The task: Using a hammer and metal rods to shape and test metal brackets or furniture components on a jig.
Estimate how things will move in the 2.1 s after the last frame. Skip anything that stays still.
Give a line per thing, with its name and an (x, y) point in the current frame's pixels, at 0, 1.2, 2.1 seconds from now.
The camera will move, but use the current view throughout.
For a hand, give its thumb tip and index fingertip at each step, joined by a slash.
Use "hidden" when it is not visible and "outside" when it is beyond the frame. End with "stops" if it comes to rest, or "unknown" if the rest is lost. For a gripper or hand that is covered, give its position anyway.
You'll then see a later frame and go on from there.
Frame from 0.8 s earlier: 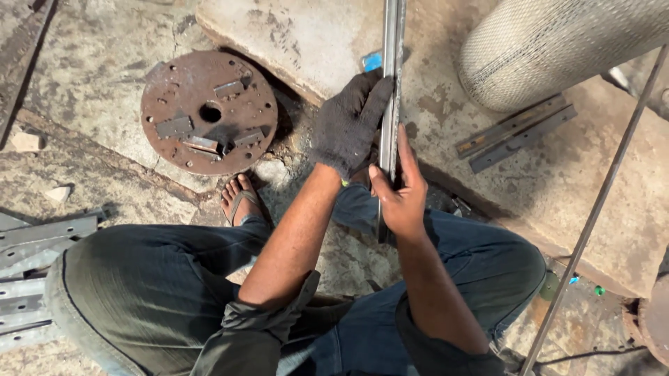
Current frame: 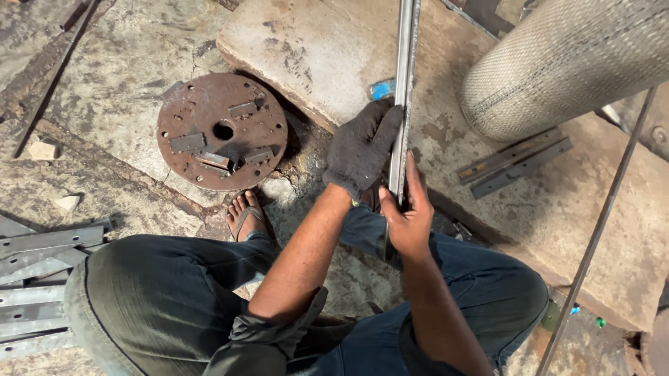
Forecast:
long steel angle bar: (402, 120) (347, 137) (349, 125)
blue-headed hammer with metal handle: (383, 91) (383, 91) (369, 73)
left hand: (398, 112)/(396, 104) (333, 180)/(343, 198) (342, 169)/(338, 183)
right hand: (382, 189)/(409, 154) (359, 156)/(367, 146) (370, 122)/(375, 131)

